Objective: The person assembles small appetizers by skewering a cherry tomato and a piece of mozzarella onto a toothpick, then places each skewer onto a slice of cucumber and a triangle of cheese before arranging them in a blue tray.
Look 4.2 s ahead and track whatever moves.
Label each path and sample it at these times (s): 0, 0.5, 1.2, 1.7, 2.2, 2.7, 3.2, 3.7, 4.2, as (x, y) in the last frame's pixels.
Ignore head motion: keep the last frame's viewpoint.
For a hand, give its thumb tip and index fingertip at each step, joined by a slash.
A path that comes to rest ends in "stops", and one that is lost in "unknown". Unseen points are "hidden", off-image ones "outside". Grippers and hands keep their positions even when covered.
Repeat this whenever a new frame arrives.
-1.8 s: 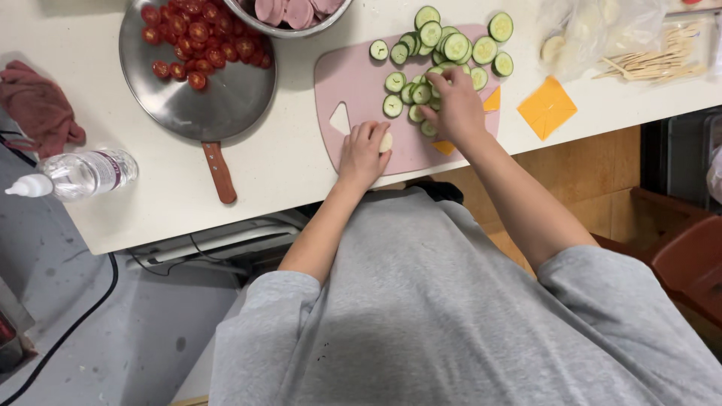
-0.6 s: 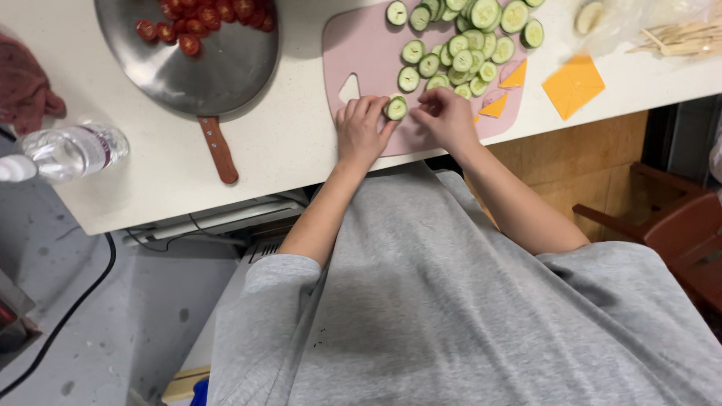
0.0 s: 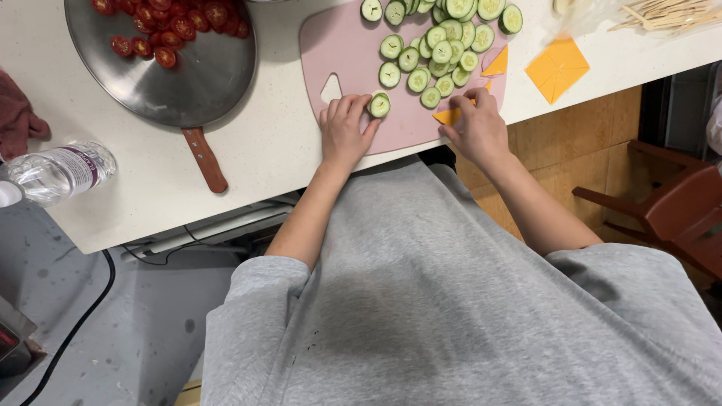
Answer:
cheese triangle with ham slice: (447, 116) (443, 118) (382, 110) (381, 109) (392, 106) stops
white round top slice: hidden hidden hidden hidden hidden (586, 8) (429, 102) (403, 105) (401, 102)
left hand: (378, 123)/(370, 98) (378, 126)/(368, 98) (368, 117)/(365, 99) (365, 116)/(362, 99) (378, 94)/(374, 76) (395, 79)/(389, 61) (385, 113)/(378, 103) (382, 117)/(372, 105) (379, 118)/(371, 105)
right hand: (442, 130)/(453, 103) (444, 118)/(449, 116) (386, 104)/(389, 90) (390, 105)/(397, 87) (539, 20)/outside (593, 22)/outside (442, 97)/(440, 90) (412, 99)/(414, 99) (412, 98)/(415, 95)

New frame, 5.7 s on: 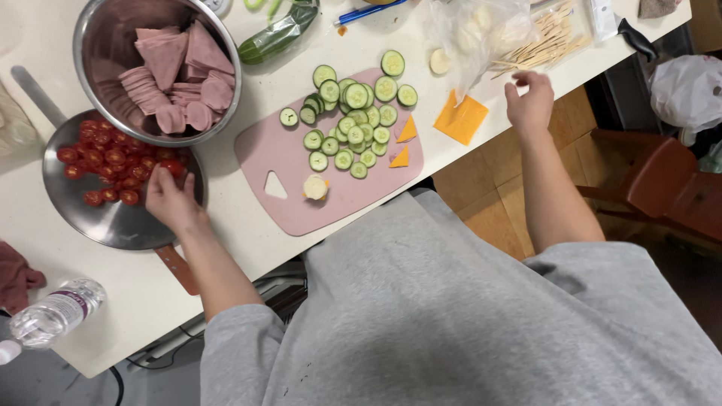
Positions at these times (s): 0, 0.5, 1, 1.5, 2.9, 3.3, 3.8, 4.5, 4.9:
cherry tomato half: (171, 169) (308, 139) (320, 166) (263, 198) (262, 214) (272, 208) (287, 210) stops
wooden toothpick: hidden (512, 82) (340, 174) (278, 212) (277, 215) (289, 208) (296, 206) (294, 213) (297, 207)
left hand: (162, 171)/(161, 165) (294, 145)/(306, 133) (316, 174)/(313, 151) (264, 208)/(258, 184) (264, 221)/(254, 198) (269, 214)/(259, 188) (248, 212)/(246, 199) (256, 214)/(256, 202) (300, 220)/(279, 195)
right hand: (507, 86)/(513, 79) (507, 73)/(511, 74) (353, 179)/(360, 177) (291, 218)/(300, 218) (278, 221)/(282, 217) (293, 212)/(296, 210) (298, 208)/(296, 202) (296, 214)/(292, 209) (300, 208)/(296, 204)

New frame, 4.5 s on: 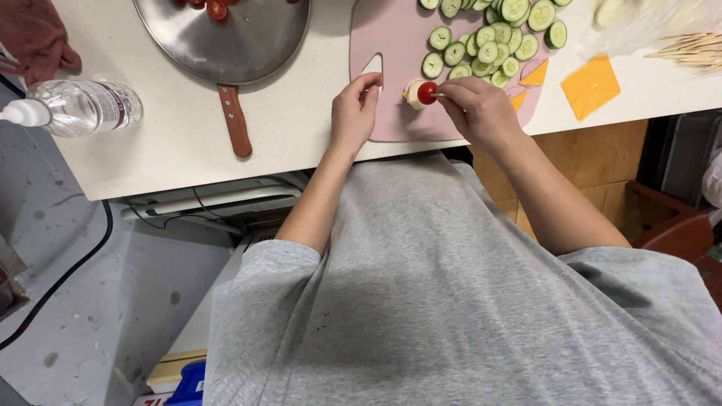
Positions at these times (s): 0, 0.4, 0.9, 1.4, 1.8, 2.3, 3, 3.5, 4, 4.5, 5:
white round top slice: (416, 92) (417, 91) (417, 91) (415, 92) (412, 94) hidden hidden (427, 89) (435, 95) (477, 176) (522, 333)
cherry tomato half: (428, 92) (427, 89) (427, 89) (425, 92) (421, 92) (420, 89) (426, 91) (434, 90) (442, 99) (496, 200) (557, 382)
wooden toothpick: (439, 95) (439, 91) (440, 90) (436, 95) (430, 93) (428, 88) (439, 91) (445, 92) (457, 100) (512, 204) outside
left hand: (375, 87)/(379, 75) (418, 114)/(416, 74) (418, 107)/(421, 75) (418, 107)/(420, 77) (415, 106)/(420, 74) (418, 104)/(421, 74) (420, 102)/(426, 85) (404, 105)/(400, 67) (403, 103)/(397, 83) (456, 146)/(451, 128) (476, 258)/(463, 236)
right hand: (439, 97)/(439, 89) (443, 94)/(443, 86) (443, 93)/(442, 85) (440, 98)/(438, 90) (433, 100)/(431, 91) (431, 100)/(427, 92) (434, 100)/(430, 90) (421, 120)/(434, 70) (432, 111)/(440, 75) (466, 176)/(451, 139) (504, 276)/(483, 270)

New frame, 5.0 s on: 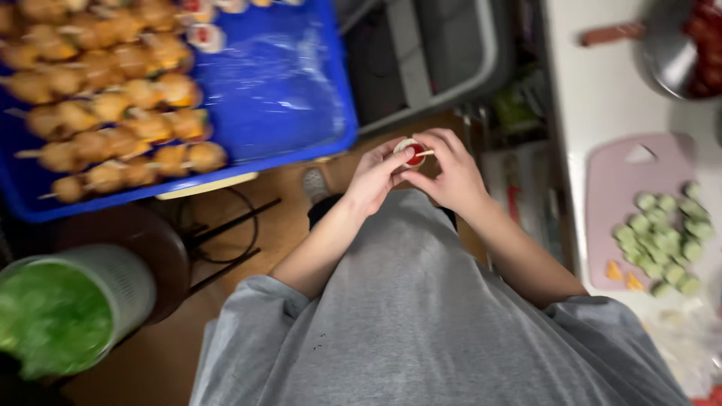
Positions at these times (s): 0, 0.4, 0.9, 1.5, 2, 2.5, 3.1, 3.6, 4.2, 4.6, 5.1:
white round top slice: (408, 151) (112, 255) (24, 243) (78, 127) (115, 69) (67, 91) (67, 91) (67, 91) hidden hidden hidden
cherry tomato half: (414, 155) (103, 268) (6, 254) (61, 123) (103, 65) (52, 91) (52, 91) (52, 91) hidden hidden hidden
wooden toothpick: (424, 153) (76, 280) outside (29, 111) (83, 56) (26, 90) (26, 90) (26, 90) hidden hidden hidden
cucumber slice: (646, 202) (646, 202) (646, 202) (646, 202) (646, 202) (646, 202) (646, 202) (646, 202) (646, 202) (646, 202) (679, 164)
left hand: (407, 150)/(414, 141) (226, 207)/(243, 198) (175, 203)/(196, 193) (180, 116)/(205, 116) (158, 151)/(180, 142) (170, 166)/(191, 156) (410, 202)/(425, 204) (543, 164)/(547, 168) (574, 154)/(572, 159) (584, 171)/(583, 165) (587, 156)/(619, 137)
right hand: (406, 175)/(415, 141) (225, 220)/(223, 214) (163, 216)/(161, 209) (188, 142)/(190, 113) (207, 91)/(207, 64) (192, 109)/(187, 58) (487, 243)/(519, 234) (583, 226)/(584, 222) (583, 213)/(585, 210) (575, 252)/(578, 251) (596, 276)/(599, 275)

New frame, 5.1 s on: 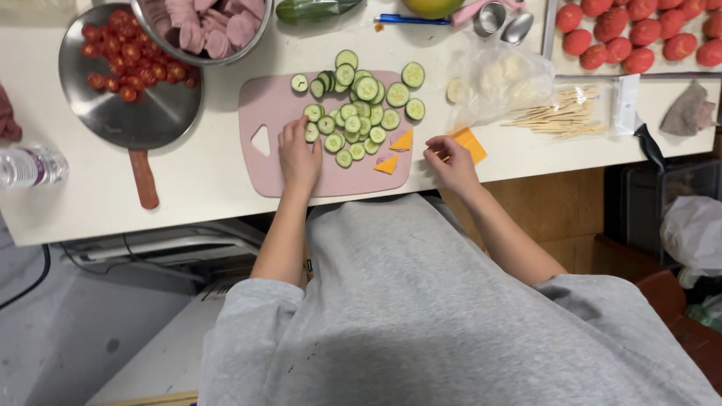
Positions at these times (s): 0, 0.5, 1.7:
cucumber slice: (311, 132) (304, 146) hidden
left hand: (318, 141)/(306, 118) (313, 152)/(302, 129) (310, 124)/(308, 106)
right hand: (426, 153)/(429, 145) (413, 147)/(424, 121) (394, 119)/(420, 90)

